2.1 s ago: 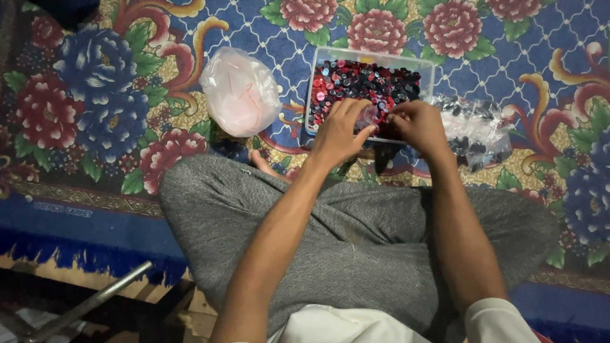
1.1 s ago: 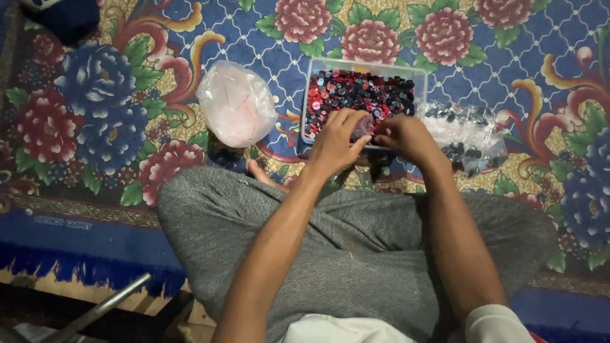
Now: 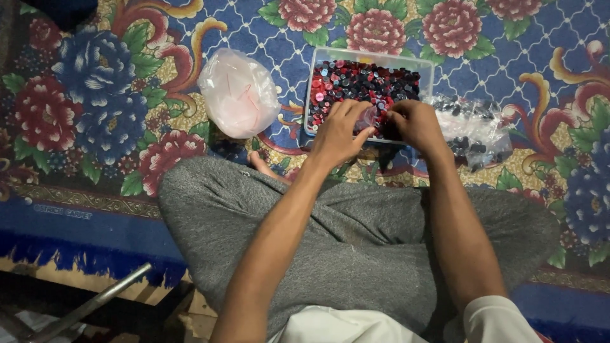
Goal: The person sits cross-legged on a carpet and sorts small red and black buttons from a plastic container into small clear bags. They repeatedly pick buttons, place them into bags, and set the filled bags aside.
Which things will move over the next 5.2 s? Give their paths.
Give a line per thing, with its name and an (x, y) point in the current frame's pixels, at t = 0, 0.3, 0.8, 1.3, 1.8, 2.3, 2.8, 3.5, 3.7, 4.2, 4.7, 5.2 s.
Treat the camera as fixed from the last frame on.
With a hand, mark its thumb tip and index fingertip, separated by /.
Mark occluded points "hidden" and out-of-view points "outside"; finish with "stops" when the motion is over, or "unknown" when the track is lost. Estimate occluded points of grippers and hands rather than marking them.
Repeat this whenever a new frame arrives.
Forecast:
small clear bag of buttons: (367, 118) (366, 118) (367, 120) (368, 119) (365, 119) (366, 118) (365, 119) (365, 118) (369, 119) (373, 119) (470, 106) (504, 124)
left hand: (372, 130)/(371, 105) (371, 131)/(371, 107) (370, 134)/(371, 109) (369, 134)/(372, 108) (371, 131)/(370, 106) (371, 131)/(371, 106) (370, 131)/(370, 107) (370, 131)/(370, 106) (373, 133)/(373, 108) (375, 134)/(381, 103) (373, 132)/(373, 106) (243, 108)/(233, 115)
right hand: (387, 118)/(387, 115) (383, 130)/(384, 125) (379, 121)/(377, 116) (376, 123)/(373, 117) (401, 127)/(398, 121) (400, 127)/(397, 124) (400, 118)/(399, 121) (400, 109)/(407, 117) (387, 108)/(391, 116) (376, 125)/(378, 121) (476, 111)/(484, 92) (502, 132)/(497, 122)

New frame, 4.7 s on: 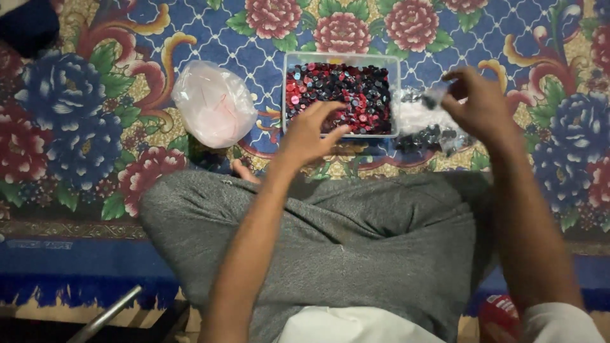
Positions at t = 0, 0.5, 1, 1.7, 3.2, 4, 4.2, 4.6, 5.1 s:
small clear bag of buttons: (436, 96) (469, 110) (463, 106) (448, 104) hidden hidden hidden hidden hidden
small clear zip bag: hidden hidden hidden (194, 82) (342, 121) (351, 123) (348, 121) (350, 126) (351, 129)
left hand: (348, 129)/(345, 105) (220, 119)/(210, 127) (222, 120)/(224, 106) (202, 77)/(201, 68) (345, 118)/(344, 111) (346, 128)/(348, 123) (343, 128)/(349, 126) (347, 128)/(354, 116) (352, 143)/(354, 119)
right hand: (441, 100)/(446, 82) (468, 117)/(462, 109) (473, 118)/(463, 111) (459, 108)/(452, 99) (341, 127)/(344, 116) (343, 136)/(343, 129) (342, 134)/(342, 128) (350, 130)/(351, 120) (349, 133)/(351, 121)

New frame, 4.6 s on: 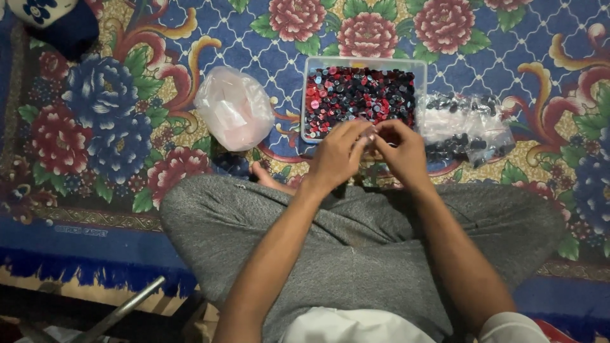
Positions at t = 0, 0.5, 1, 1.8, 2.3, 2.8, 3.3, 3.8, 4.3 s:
small clear zip bag: (369, 136) (370, 139) (374, 144) (375, 152) (375, 155) (359, 129) (354, 126) (366, 129) (359, 123)
left hand: (366, 138)/(374, 126) (371, 152)/(374, 128) (372, 153)/(380, 128) (375, 164)/(387, 143) (377, 167)/(384, 145) (373, 142)/(367, 115) (369, 136)/(358, 111) (367, 142)/(369, 115) (370, 133)/(363, 109)
right hand: (369, 140)/(370, 130) (368, 143)/(371, 131) (369, 145)/(374, 138) (374, 157)/(371, 153) (376, 159)/(372, 155) (398, 121)/(400, 114) (392, 127)/(387, 124) (381, 135)/(379, 125) (399, 127)/(398, 118)

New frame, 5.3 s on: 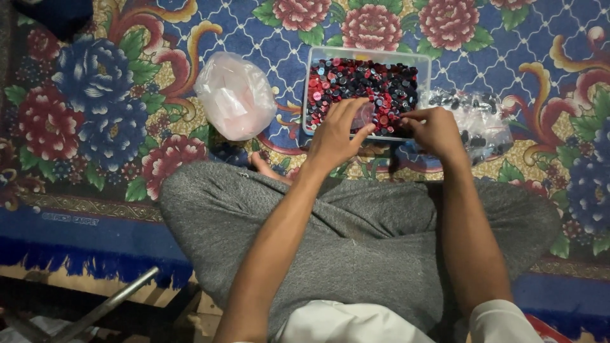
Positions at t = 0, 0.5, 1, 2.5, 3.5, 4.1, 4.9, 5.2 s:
small clear zip bag: (363, 115) (369, 124) (364, 119) (370, 126) (365, 119) (370, 123) (367, 117) (365, 117)
left hand: (372, 127)/(369, 100) (372, 135)/(375, 109) (374, 133)/(371, 104) (371, 139)/(376, 111) (372, 132)/(370, 104) (371, 136)/(374, 109) (374, 131)/(372, 105) (372, 130)/(370, 104)
right hand: (402, 126)/(399, 120) (377, 127)/(378, 120) (412, 111)/(407, 105) (376, 126)/(380, 125) (379, 134)/(385, 132) (376, 125)/(378, 120) (392, 128)/(393, 123) (394, 121)/(394, 117)

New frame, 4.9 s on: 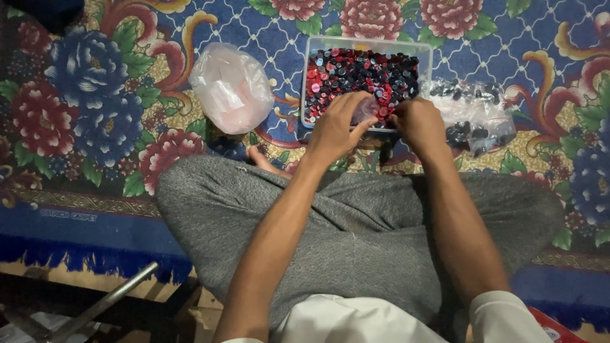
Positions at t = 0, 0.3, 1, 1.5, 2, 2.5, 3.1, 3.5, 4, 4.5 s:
right hand: (391, 120)/(393, 116) (393, 113)/(394, 109) (393, 100)/(393, 98) (387, 119)/(388, 112) (390, 117)/(388, 112) (395, 109)/(394, 104) (376, 117)/(375, 110) (397, 116)/(394, 104) (388, 118)/(391, 114) (378, 115)/(380, 107)

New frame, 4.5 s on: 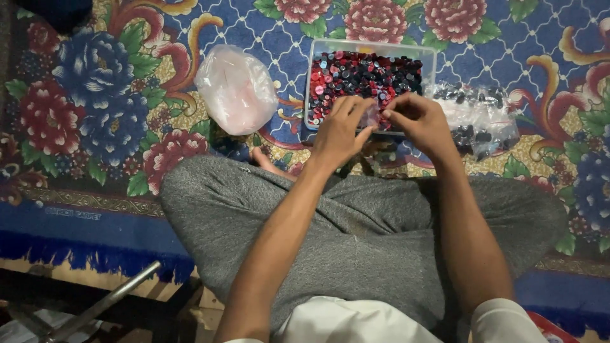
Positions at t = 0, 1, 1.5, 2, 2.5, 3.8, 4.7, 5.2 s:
right hand: (381, 117)/(383, 109) (391, 114)/(389, 107) (392, 115)/(394, 110) (379, 122)/(379, 115) (407, 106)/(405, 97) (374, 124)/(373, 116) (384, 120)/(386, 112) (389, 116)/(386, 106)

